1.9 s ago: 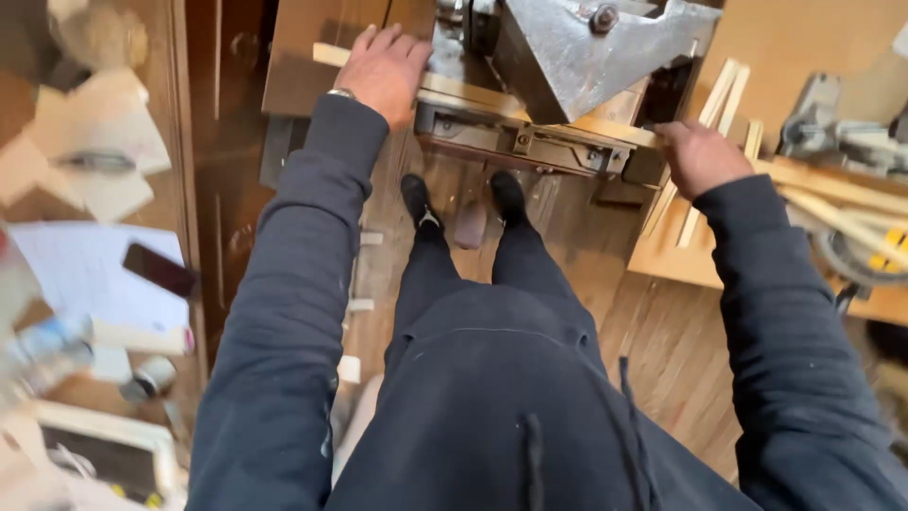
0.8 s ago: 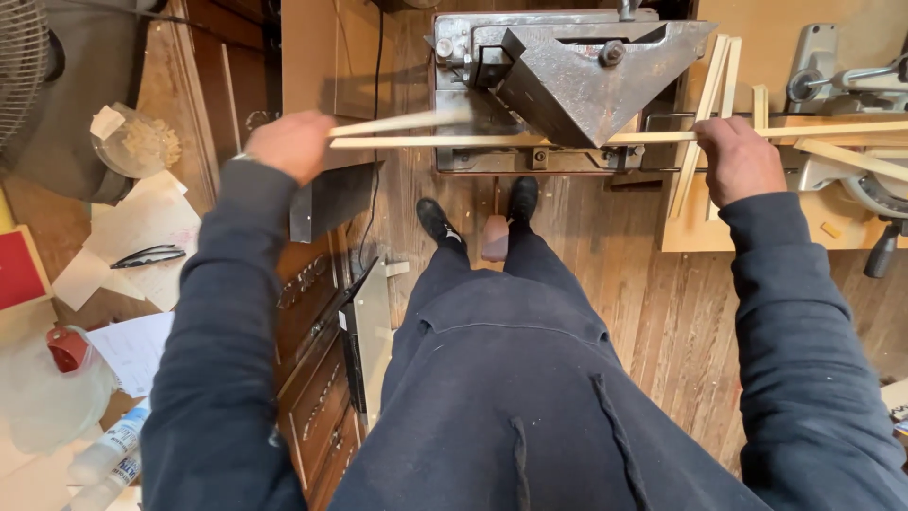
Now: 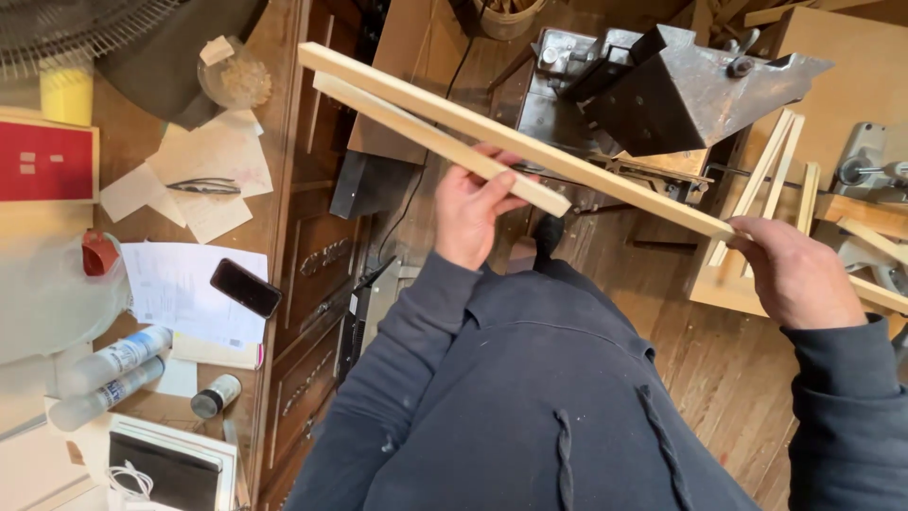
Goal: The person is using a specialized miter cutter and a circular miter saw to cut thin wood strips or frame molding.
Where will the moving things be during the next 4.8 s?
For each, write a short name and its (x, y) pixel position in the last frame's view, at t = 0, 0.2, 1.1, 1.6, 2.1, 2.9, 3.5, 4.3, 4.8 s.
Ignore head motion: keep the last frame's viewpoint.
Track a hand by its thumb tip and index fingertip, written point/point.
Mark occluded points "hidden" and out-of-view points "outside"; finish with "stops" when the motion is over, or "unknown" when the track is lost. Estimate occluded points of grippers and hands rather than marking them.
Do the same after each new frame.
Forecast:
long pale wood strip: (624, 190) (630, 204) (660, 251) (632, 248) (675, 262) (758, 193) (730, 177) (645, 164) (632, 164)
short mitered wood strip: (440, 143) (453, 139) (492, 189) (486, 206) (508, 214) (558, 120) (544, 132) (522, 126) (518, 129)
left hand: (503, 175)/(502, 155) (521, 164)/(522, 141) (440, 194)/(432, 196) (442, 203)/(436, 212) (446, 208)/(457, 199) (486, 95)/(505, 94) (494, 117)/(506, 114) (421, 114)/(402, 87) (439, 119)/(435, 106)
right hand: (737, 244)/(739, 225) (736, 261)/(733, 236) (740, 266)/(734, 252) (746, 256)/(752, 258) (746, 276)/(752, 269) (775, 212)/(772, 192) (737, 213)/(730, 186) (575, 169)/(563, 133) (558, 178)/(552, 131)

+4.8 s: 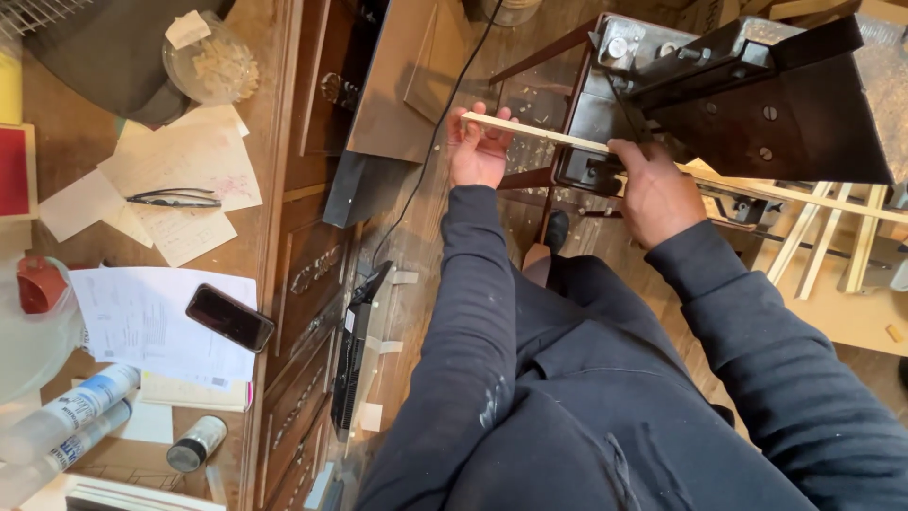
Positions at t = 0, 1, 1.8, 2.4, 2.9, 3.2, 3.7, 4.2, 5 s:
long pale wood strip: (702, 175) (701, 172) (720, 168) (827, 177) (886, 166) (905, 158) (878, 162) (900, 162) (893, 158)
short mitered wood strip: (567, 139) (570, 141) (580, 137) (612, 129) (625, 120) (627, 120) (581, 118) (651, 129) (577, 115)
left hand: (470, 129)/(462, 114) (471, 131)/(465, 120) (451, 133)/(450, 123) (645, 209)/(654, 193) (638, 179)/(659, 172) (633, 159)/(639, 152) (653, 115)/(659, 107) (640, 133)/(646, 118) (658, 127)/(668, 122)
right hand: (621, 193)/(615, 144) (630, 193)/(617, 144) (649, 186)/(635, 136) (663, 165)/(660, 126) (651, 163)/(675, 124) (655, 158)/(683, 121) (652, 167)/(676, 133) (659, 160)/(681, 128) (674, 165)/(691, 127)

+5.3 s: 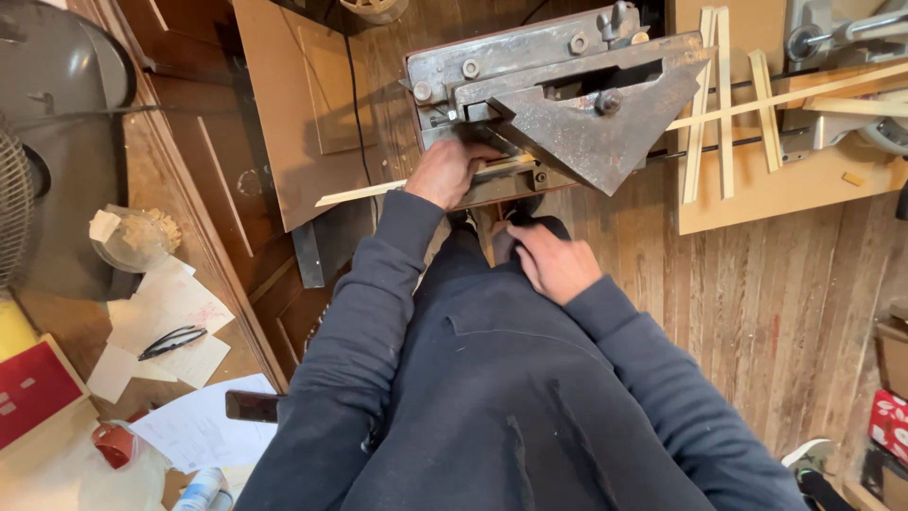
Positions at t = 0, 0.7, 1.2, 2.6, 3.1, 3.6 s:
short mitered wood strip: (400, 185) (399, 189) (402, 189) (381, 189) (392, 183) (399, 186)
right hand: (518, 252)/(512, 228) (526, 252)/(525, 232) (496, 224)/(507, 166) (486, 213)/(506, 156) (486, 206)/(505, 161) (592, 250)/(593, 230)

